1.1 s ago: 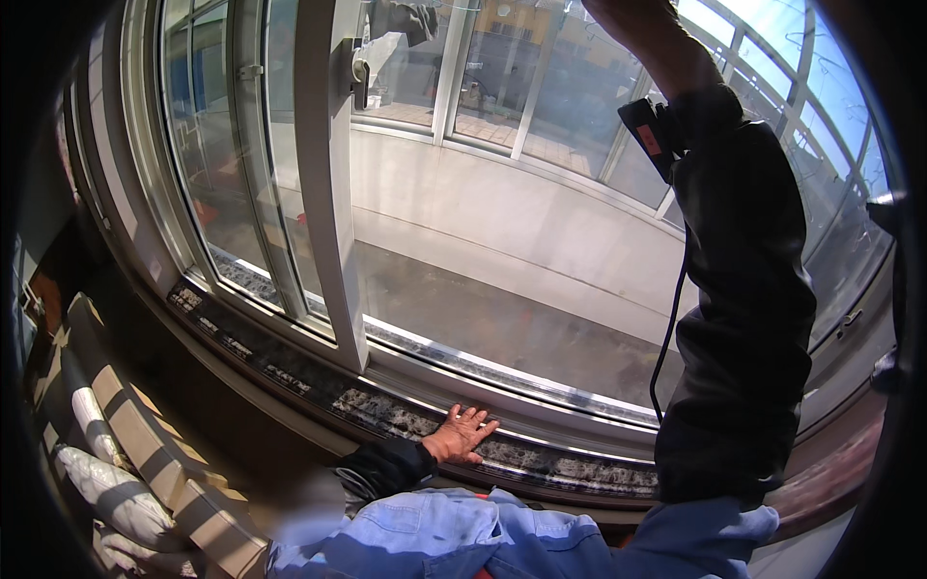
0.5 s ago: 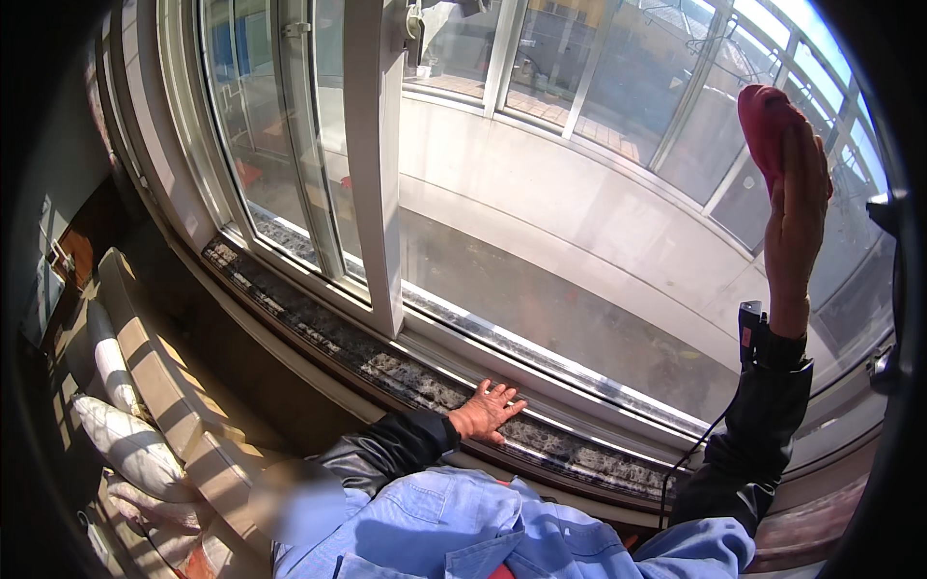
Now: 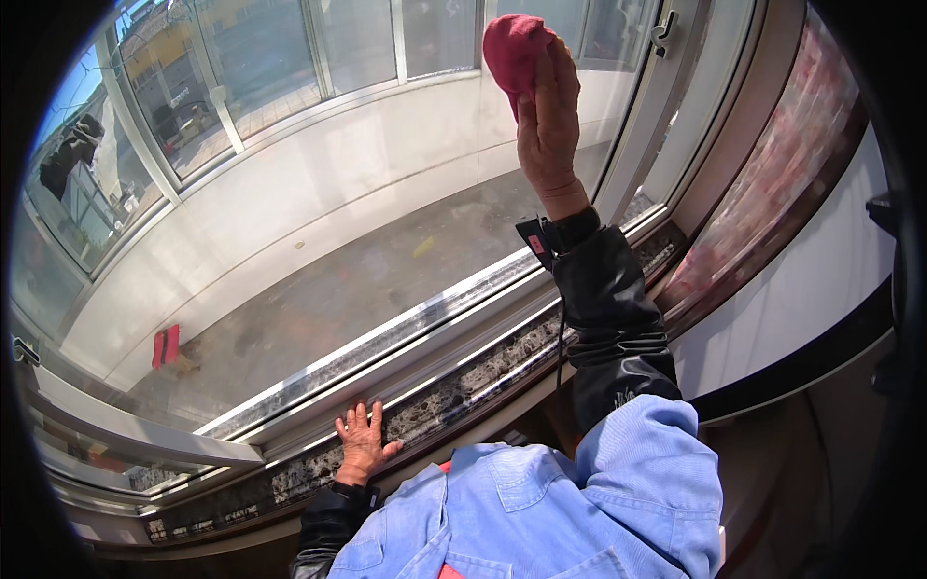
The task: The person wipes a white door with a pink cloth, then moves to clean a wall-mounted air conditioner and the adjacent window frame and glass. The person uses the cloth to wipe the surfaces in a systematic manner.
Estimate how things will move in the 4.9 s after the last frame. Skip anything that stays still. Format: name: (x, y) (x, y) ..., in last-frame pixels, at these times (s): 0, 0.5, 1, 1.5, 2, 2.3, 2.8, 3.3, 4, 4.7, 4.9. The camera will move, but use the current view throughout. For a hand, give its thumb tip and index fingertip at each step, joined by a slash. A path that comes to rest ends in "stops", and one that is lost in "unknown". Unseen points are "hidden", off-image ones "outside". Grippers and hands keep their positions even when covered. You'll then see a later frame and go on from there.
pink cloth: (516, 54) (550, 177) (485, 233) (327, 268) (139, 276) (194, 389) (556, 87) (548, 189) (555, 260) (331, 400) (271, 433)
left hand: (401, 446)/(376, 403) (398, 450)/(372, 407) (398, 456)/(375, 411) (395, 455)/(364, 412) (367, 458)/(335, 422) (365, 458)/(333, 423) (356, 466)/(325, 430) (341, 473)/(311, 434) (349, 471)/(318, 431) (343, 468)/(310, 441) (315, 484)/(287, 463)
right hand: (516, 103)/(529, 64) (539, 194)/(556, 169) (482, 246)/(481, 226) (332, 281)/(310, 270) (167, 309)/(127, 302) (205, 401)/(172, 399) (537, 122)/(566, 95) (531, 212)/(554, 190) (547, 261)/(553, 251) (349, 407)/(332, 395) (291, 440)/(273, 427)

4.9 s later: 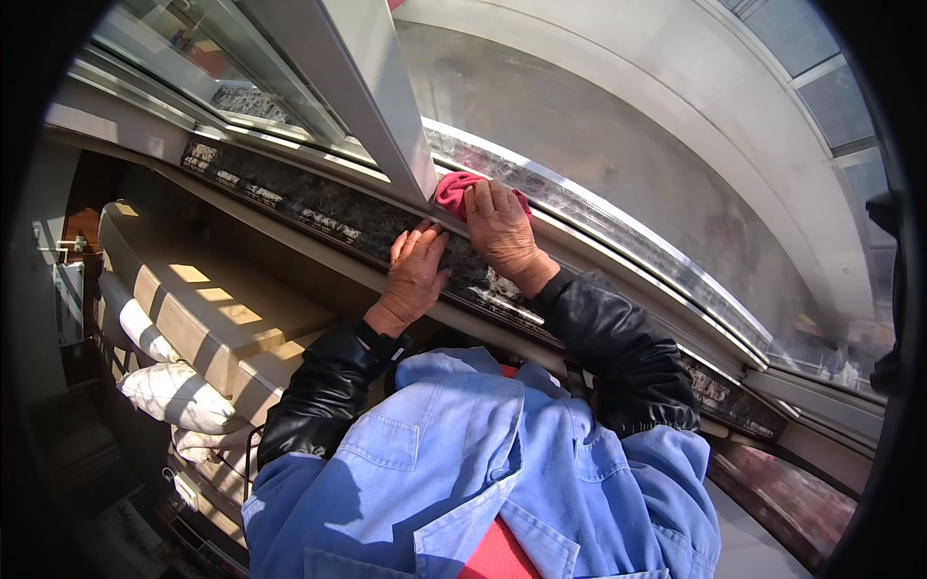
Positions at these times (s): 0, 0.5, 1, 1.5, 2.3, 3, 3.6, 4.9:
pink cloth: (468, 193) (465, 220) (451, 265) (315, 111) (286, 126) hidden hidden hidden
left hand: (447, 273)/(447, 231) (437, 222)/(391, 164) (410, 241)/(379, 194) (343, 217)/(318, 177) (319, 229)/(314, 183) (280, 210)/(289, 180) (289, 206)/(298, 178) (264, 201)/(277, 177)
right hand: (480, 220)/(478, 191) (487, 232)/(471, 210) (474, 273)/(450, 247) (337, 147)/(309, 128) (293, 141)/(279, 124) unknown

